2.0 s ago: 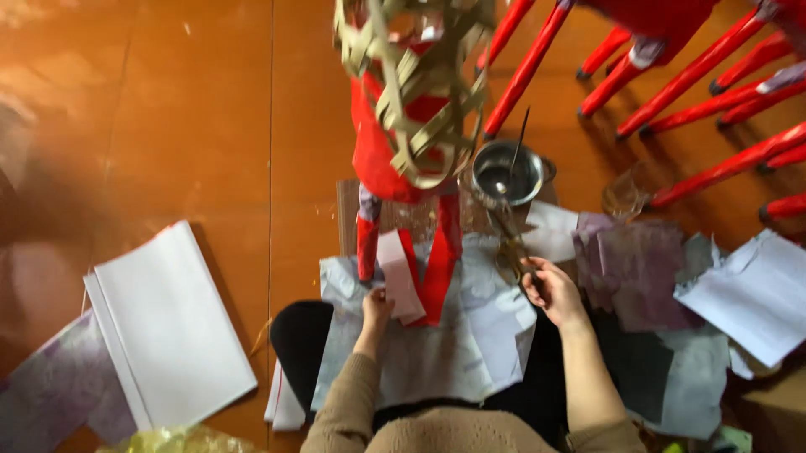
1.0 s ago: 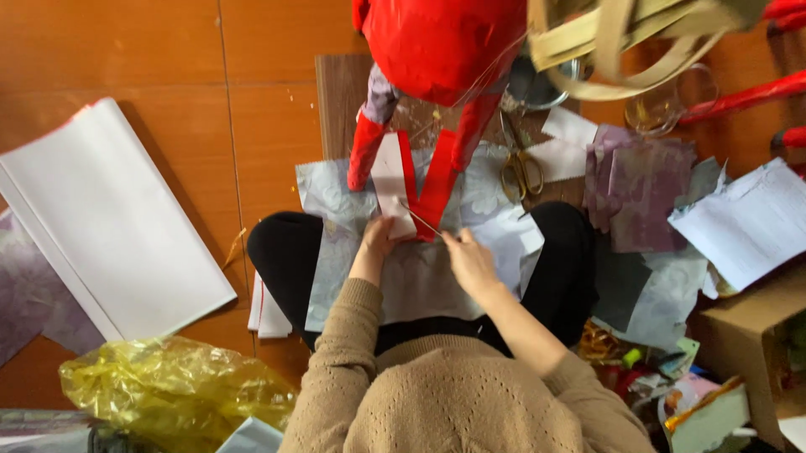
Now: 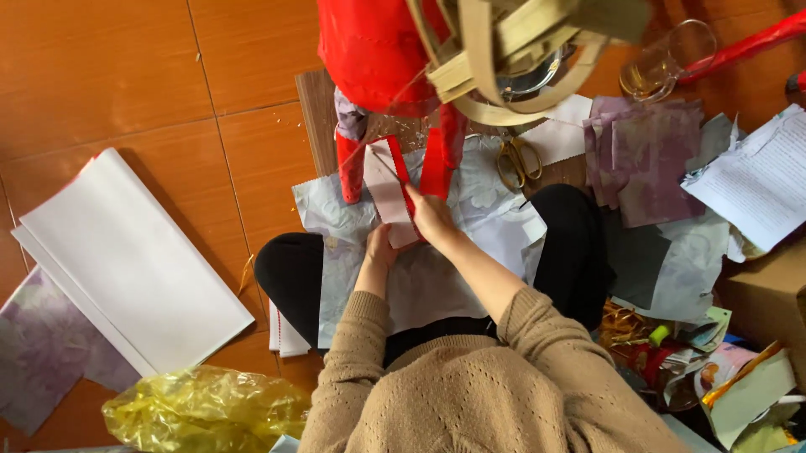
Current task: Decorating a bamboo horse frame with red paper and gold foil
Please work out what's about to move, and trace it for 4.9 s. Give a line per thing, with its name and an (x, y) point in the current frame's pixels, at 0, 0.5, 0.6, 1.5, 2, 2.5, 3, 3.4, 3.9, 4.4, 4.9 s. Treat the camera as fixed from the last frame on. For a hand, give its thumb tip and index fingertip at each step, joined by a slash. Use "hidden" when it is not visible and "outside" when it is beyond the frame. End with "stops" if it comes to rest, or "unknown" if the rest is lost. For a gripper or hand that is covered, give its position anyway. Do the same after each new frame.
thin glue applicator stick: (393, 171) (417, 159) (436, 185) (569, 114) stops
gold foil sheet: hidden hidden hidden hidden hidden hidden hidden outside (503, 294) (501, 270) (641, 120)
white-backed paper strip with zigzag edge: (389, 193) (417, 200) (435, 205) (485, 319) stops
left hand: (392, 219)/(387, 222) (401, 224)/(389, 222) (419, 248)/(403, 227) (394, 229)/(382, 222) (396, 235)/(393, 226) (395, 235)/(398, 228) (389, 236)/(390, 232) (393, 238)/(393, 233) (518, 293)/(533, 258) (427, 306)/(433, 277) (288, 64)/outside
right hand: (415, 200)/(409, 190) (446, 190)/(443, 182) (463, 213)/(452, 197) (724, 337)/(724, 333) (730, 433)/(726, 428) (743, 422)/(744, 438) (730, 417)/(741, 433) outside/(779, 445) (508, 283)/(492, 277) (612, 188)/(624, 152) unknown

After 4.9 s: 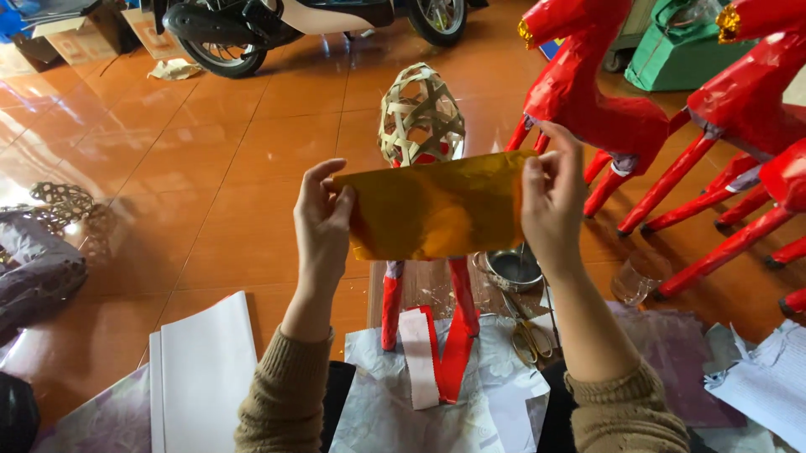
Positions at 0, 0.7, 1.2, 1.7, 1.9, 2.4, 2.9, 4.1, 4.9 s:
red paper horse with woven bamboo head: (424, 157) (424, 157) (424, 157) (424, 157) (424, 157) (417, 181) (405, 176) (348, 170) (344, 171)
gold foil sheet: (435, 206) (434, 204) (426, 207) (424, 203) (420, 205) (419, 204) (403, 193) (327, 156) (322, 161)
left hand: (346, 190)/(338, 163) (367, 177)/(366, 159) (378, 177)/(376, 157) (405, 171)/(396, 159) (392, 176)/(380, 155) (414, 157)/(402, 138) (395, 146)/(405, 140) (280, 119)/(327, 114) (269, 128)/(307, 119)
right hand: (534, 161)/(544, 127) (498, 174)/(505, 143) (456, 178)/(461, 153) (461, 172)/(458, 146) (450, 175)/(468, 143) (449, 172)/(465, 138) (437, 160)/(442, 125) (357, 178)/(360, 138) (361, 181)/(383, 142)

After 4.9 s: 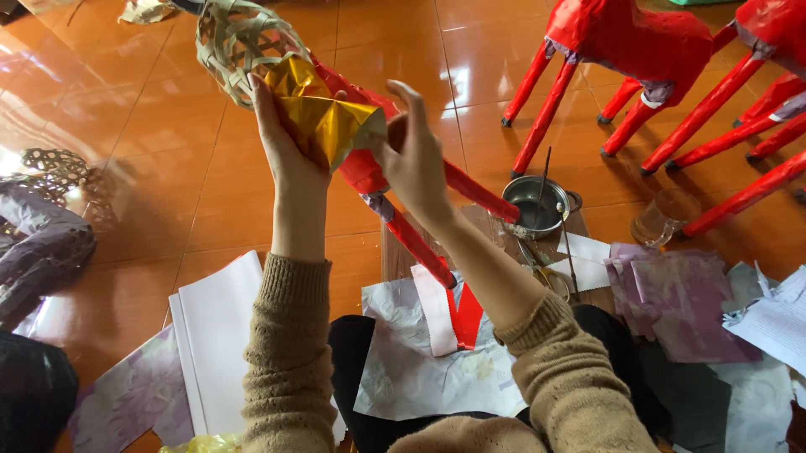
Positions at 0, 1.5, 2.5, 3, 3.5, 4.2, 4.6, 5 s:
red paper horse with woven bamboo head: (346, 126) (355, 146) (367, 157) (365, 154) (363, 154) (360, 145) stops
gold foil sheet: (321, 116) (360, 167) (371, 187) (375, 187) (376, 189) (360, 184) stops
left hand: (253, 78)/(298, 63) (304, 142)/(319, 139) (326, 180)/(328, 166) (330, 189)/(326, 178) (331, 189)/(323, 176) (313, 177)/(324, 158) (315, 180)/(320, 157) (320, 180)/(324, 159)
right hand: (368, 136)/(391, 88) (383, 217)/(407, 165) (386, 207)/(391, 199) (406, 232)/(410, 238) (412, 244)/(394, 218) (375, 198)/(381, 202) (367, 191)/(369, 175) (367, 205)/(374, 148)

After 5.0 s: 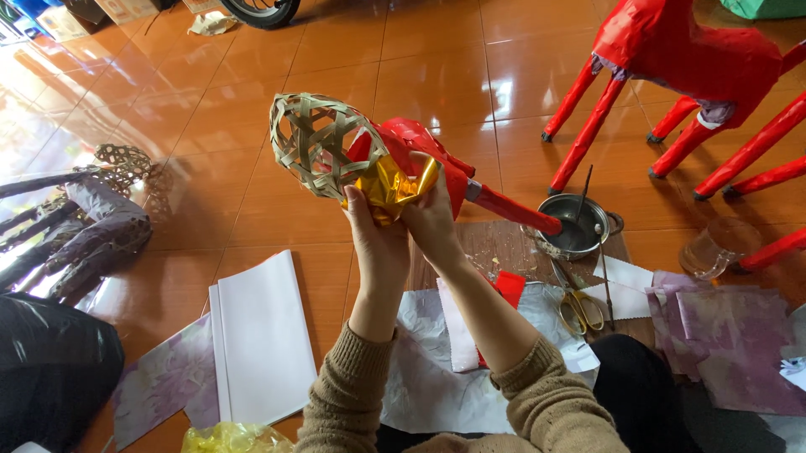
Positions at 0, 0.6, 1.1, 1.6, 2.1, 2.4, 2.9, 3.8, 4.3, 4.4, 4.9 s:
red paper horse with woven bamboo head: (390, 154) (386, 156) (391, 154) (396, 151) (389, 151) (390, 145) (403, 130) (446, 140) (457, 139) (455, 135) (457, 143)
gold foil sheet: (393, 189) (375, 187) (379, 187) (380, 180) (379, 180) (374, 165) (381, 108) (446, 137) (456, 142) (454, 144) (461, 147)
left hand: (350, 186)/(357, 166) (333, 183)/(361, 167) (339, 180)/(368, 164) (351, 177)/(368, 163) (350, 170)/(355, 158) (339, 153)/(354, 143) (343, 84)/(371, 75) (429, 105)/(425, 105) (434, 112)/(431, 107) (432, 110)/(428, 104) (440, 116)/(430, 108)
right hand: (394, 213)/(405, 158) (405, 196)/(410, 169) (406, 199)/(408, 194) (412, 215)/(403, 199) (389, 173)/(379, 128) (395, 200)/(377, 113) (405, 138)/(407, 76) (451, 158)/(465, 178) (438, 196)/(439, 182) (432, 198)/(436, 180) (449, 188)/(447, 194)

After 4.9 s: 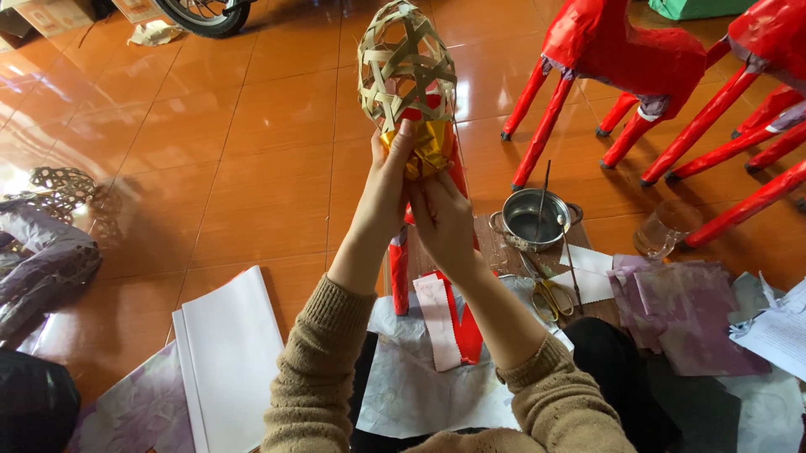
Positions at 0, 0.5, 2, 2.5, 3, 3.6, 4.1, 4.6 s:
red paper horse with woven bamboo head: (422, 145) (427, 153) (432, 165) (436, 160) (432, 173) (429, 183) (406, 186) (438, 181)
gold foil sheet: (426, 148) (432, 159) (434, 155) (423, 156) (427, 171) (431, 184) (382, 214) (436, 156)
left hand: (404, 119)/(393, 112) (414, 131)/(395, 121) (400, 131)/(390, 117) (366, 131)/(403, 108) (347, 136)/(387, 125) (400, 278)/(384, 263) (391, 274)/(382, 266) (415, 280)/(403, 268)
right hand: (418, 189)/(417, 196) (428, 215)/(421, 196) (479, 180)/(466, 175) (390, 36)/(399, 55) unknown

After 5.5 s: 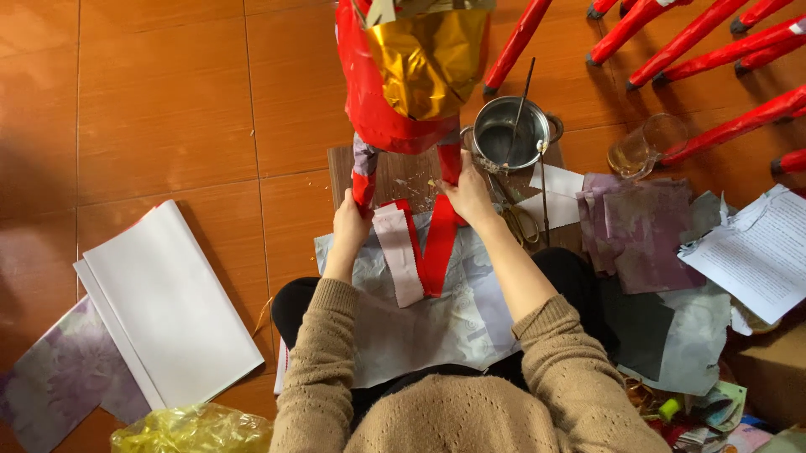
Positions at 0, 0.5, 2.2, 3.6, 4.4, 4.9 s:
red paper horse with woven bamboo head: (403, 82) (414, 55) (414, 55) (414, 55) (401, 67) (389, 66)
gold foil sheet: (426, 63) (432, 89) (432, 89) (432, 89) (420, 161) (407, 285)
white-backed paper strip with zigzag edge: (398, 255) (398, 255) (427, 166) (400, 8) (541, 19) (503, 163)
left hand: (371, 213)/(357, 195) (360, 249)/(345, 241) (415, 198)/(431, 170) (352, 16)/outside outside (298, 178)/(333, 148)
right hand: (439, 181)/(452, 152) (453, 221)/(461, 197) (493, 156)/(444, 175) outside (514, 46)/outside (417, 232)/(442, 173)

